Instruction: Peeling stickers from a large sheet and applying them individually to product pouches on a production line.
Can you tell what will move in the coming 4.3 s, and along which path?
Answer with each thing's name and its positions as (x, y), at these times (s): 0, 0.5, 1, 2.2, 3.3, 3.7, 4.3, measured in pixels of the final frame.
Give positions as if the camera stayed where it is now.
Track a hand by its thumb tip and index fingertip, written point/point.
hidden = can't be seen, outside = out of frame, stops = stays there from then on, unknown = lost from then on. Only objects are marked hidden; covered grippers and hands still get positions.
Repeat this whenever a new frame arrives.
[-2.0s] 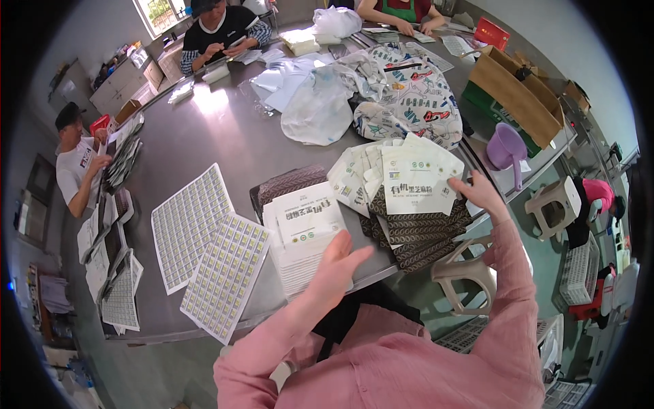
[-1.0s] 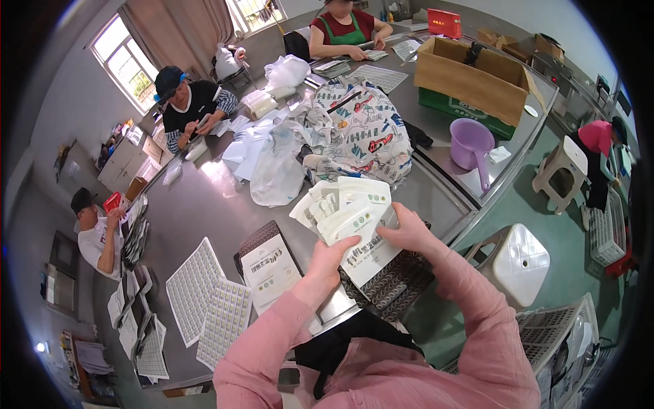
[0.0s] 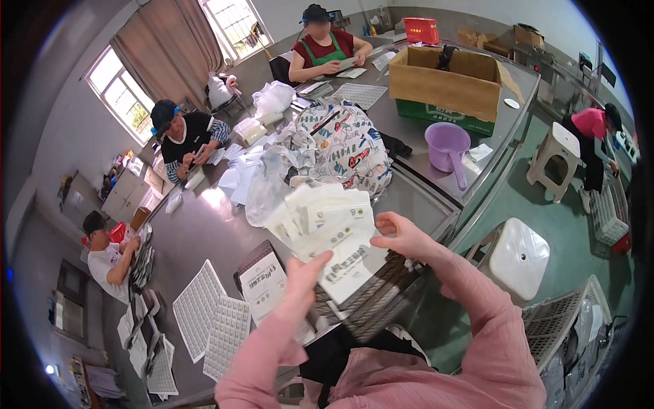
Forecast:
stack of white and brown pouches: (339, 256) (380, 225) (383, 230) (387, 226) (251, 207) (234, 216) (236, 222)
left hand: (330, 252)/(320, 240) (355, 233)/(354, 192) (362, 256)/(352, 206) (368, 251)/(357, 193) (229, 183)/(234, 187) (216, 211)/(222, 211) (213, 252)/(205, 252)
right hand: (371, 243)/(377, 218) (447, 170)/(434, 168) (421, 168)/(404, 166) (402, 185)/(385, 185) (419, 201)/(406, 201) (366, 231)/(363, 228) (313, 269)/(307, 257)

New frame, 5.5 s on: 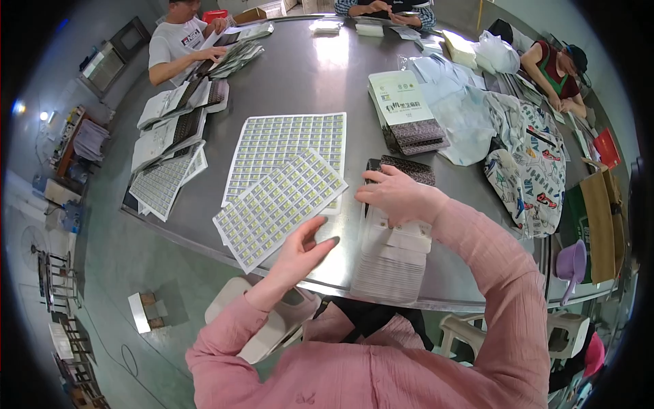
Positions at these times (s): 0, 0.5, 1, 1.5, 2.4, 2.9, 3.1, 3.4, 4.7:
stack of white and brown pouches: (395, 230) (415, 241) (456, 244) (429, 220) (411, 230) stops
sheet of stickers: (280, 209) (280, 209) (280, 209) (280, 209) (280, 209) (280, 209) (280, 209) (280, 210) (393, 300)
left hand: (335, 240)/(326, 218) (375, 265)/(369, 239) (387, 266)/(367, 215) (416, 242)/(374, 174) (387, 241)/(373, 205) (397, 250)/(384, 214) (343, 237)/(320, 201) (229, 224)/(203, 210) (332, 262)/(335, 257)
right hand: (392, 223)/(365, 201) (417, 229)/(397, 202) (473, 244)/(485, 229) (456, 247)/(464, 214) (420, 225)/(427, 211) (424, 239)/(446, 211) (438, 234)/(461, 203) (364, 193)/(367, 154) (466, 301)/(475, 288)

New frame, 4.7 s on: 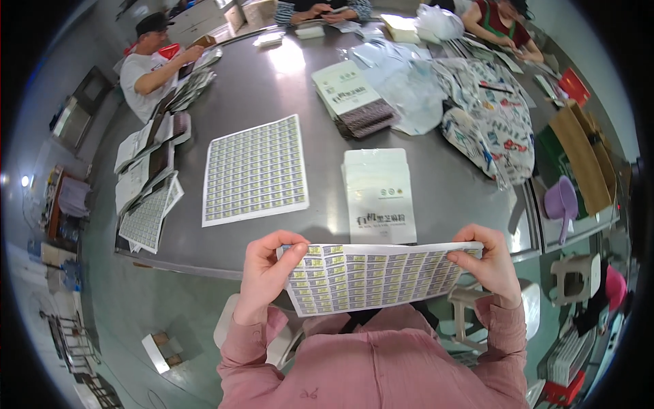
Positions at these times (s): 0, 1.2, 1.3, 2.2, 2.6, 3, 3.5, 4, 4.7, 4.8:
stack of white and brown pouches: (379, 202) (379, 202) (379, 202) (379, 202) (379, 202) (379, 202) (379, 202) (380, 216) stops
sheet of stickers: (376, 276) (400, 286) (398, 284) (409, 288) (410, 290) (410, 288) (401, 286) (413, 298) (404, 304) (404, 305)
white and brown pouch: (380, 213) (380, 213) (380, 213) (380, 213) (380, 213) (384, 217) (388, 219) (388, 233) (390, 240) (390, 241)
small sticker: hidden (393, 247) (401, 225) (362, 209) (363, 211) (364, 210) (366, 210) (367, 222) (372, 229) (372, 229)
left hand: (304, 250)/(307, 245) (371, 258)/(375, 259) (371, 259)/(374, 260) (379, 263)/(377, 256) (381, 262)/(378, 257) (378, 262)/(378, 256) (372, 265)/(376, 258) (380, 280)/(381, 276) (387, 293)/(389, 286) (387, 294)/(389, 288)
right hand: (450, 261)/(456, 246) (402, 255)/(402, 247) (410, 234)/(410, 230) (371, 210)/(375, 214) (369, 214)/(377, 214) (397, 230)/(421, 198) (404, 213)/(425, 179) (382, 227)/(390, 161) (411, 241)/(424, 226) (413, 241)/(425, 227)

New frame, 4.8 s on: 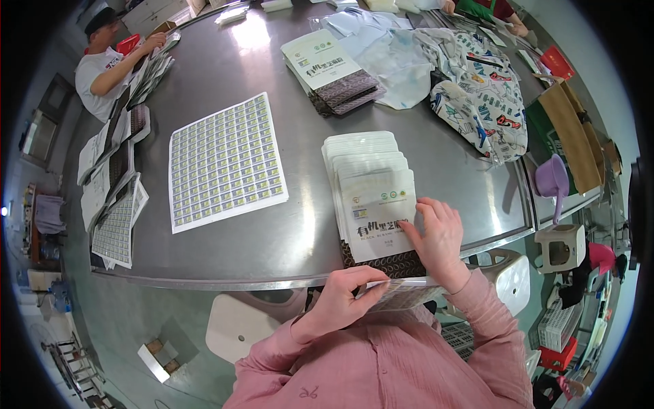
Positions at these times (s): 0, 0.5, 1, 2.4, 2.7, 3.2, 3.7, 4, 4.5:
sheet of stickers: (402, 293) (407, 291) (408, 286) (407, 283) (408, 285) (403, 288) (415, 285) (399, 281) (405, 283)
white and brown pouch: (380, 225) (459, 202) (476, 202) stops
white and brown pouch: hidden (381, 217) (381, 217) (381, 217) (381, 217) (383, 218) (459, 196) (454, 190) (454, 190)
small sticker: (360, 214) (444, 189) (461, 197) (461, 197) (461, 197) (461, 197) hidden hidden hidden
small sticker: hidden hidden hidden (363, 209) (364, 211) (365, 212) (452, 172) stops
small sticker: hidden hidden hidden hidden hidden hidden hidden (384, 248) (376, 211)
left hand: (384, 287)/(386, 279) (374, 272)/(376, 264) (385, 254)/(384, 250) (376, 256)/(377, 253) (378, 258)/(378, 254) (376, 260)/(377, 255) (374, 255)/(377, 253) (370, 253)/(371, 254) (376, 255)/(374, 255)
right hand: (405, 224)/(418, 208) (483, 191)/(492, 173) (423, 228)/(430, 200) (365, 208)/(371, 209) (366, 211)/(372, 210) (400, 226)/(419, 196) (486, 201)/(497, 178) (393, 255)/(392, 242) (386, 210)/(386, 215)

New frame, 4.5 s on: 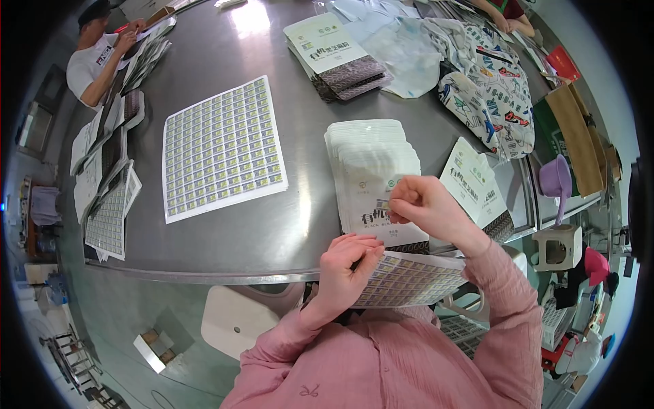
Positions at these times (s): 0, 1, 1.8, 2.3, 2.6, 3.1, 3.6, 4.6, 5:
sheet of stickers: (409, 279) (414, 280) (418, 284) (412, 282) (415, 281) (399, 281) (399, 254) (401, 255) (411, 260)
white and brown pouch: (463, 186) (463, 186) (463, 186) (463, 186) (480, 158) (472, 159) stops
white and brown pouch: (384, 209) (384, 209) (451, 200) (491, 196) (491, 193) (494, 198) stops
small sticker: (384, 204) (368, 200) (429, 179) (446, 182) (457, 185) (478, 191) stops
small sticker: hidden hidden hidden hidden hidden hidden hidden (369, 220) (376, 195)
left hand: (380, 249)/(377, 249) (385, 250)/(381, 251) (377, 256)/(376, 254) (376, 256)/(377, 257) (372, 255)/(375, 255) (351, 247)/(360, 248) (355, 232)/(359, 219) (352, 225)/(358, 229) (368, 239)/(368, 235)
right hand: (392, 202)/(392, 207) (386, 203)/(408, 184) (472, 199)/(479, 194) (431, 204)/(429, 186) (459, 224)/(464, 207) (452, 236)/(464, 201) (443, 239)/(444, 229) (382, 229)/(383, 218) (381, 194)/(384, 198)

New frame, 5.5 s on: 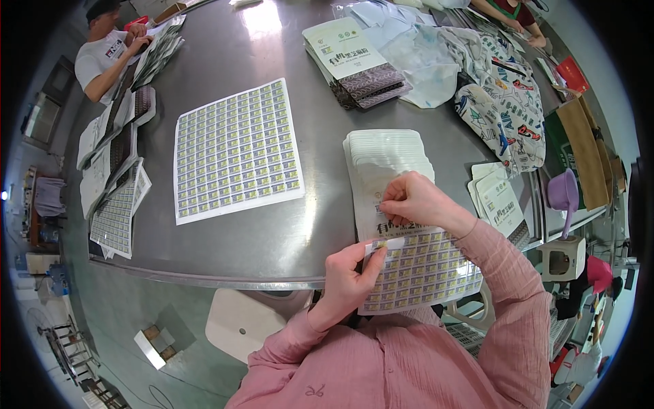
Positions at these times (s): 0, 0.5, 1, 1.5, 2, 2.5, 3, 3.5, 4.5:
sheet of stickers: (420, 271) (418, 277) (421, 275) (416, 276) (418, 277) (417, 278) (415, 284) (417, 278) (416, 277)
white and brown pouch: (393, 210) (402, 214) (441, 205) (484, 194) (484, 194) (484, 194) (484, 194) hidden hidden
white and brown pouch: hidden hidden (399, 214) (399, 214) (399, 214) (399, 214) (408, 216) (485, 193) (485, 193)
small sticker: (379, 208) (384, 207) (426, 186) (483, 169) (483, 169) (483, 169) (483, 169) hidden hidden
small sticker: hidden hidden hidden (385, 246) (385, 207) (379, 209) (386, 211) (484, 170) (484, 170)
left hand: (382, 250)/(383, 243) (379, 255)/(382, 251) (369, 258)/(374, 253) (377, 255)/(379, 255) (383, 255)/(384, 257) (384, 255)/(383, 259) (380, 260)/(380, 263) (372, 257)/(375, 258) (377, 254)/(373, 266)
right hand: (381, 207)/(387, 210) (424, 217)/(445, 195) (469, 209)/(475, 210) (399, 248)/(400, 236) (393, 206)/(396, 210) (381, 208)/(391, 208) (425, 226)/(445, 206) (474, 219)/(484, 199) (391, 203)/(394, 206)

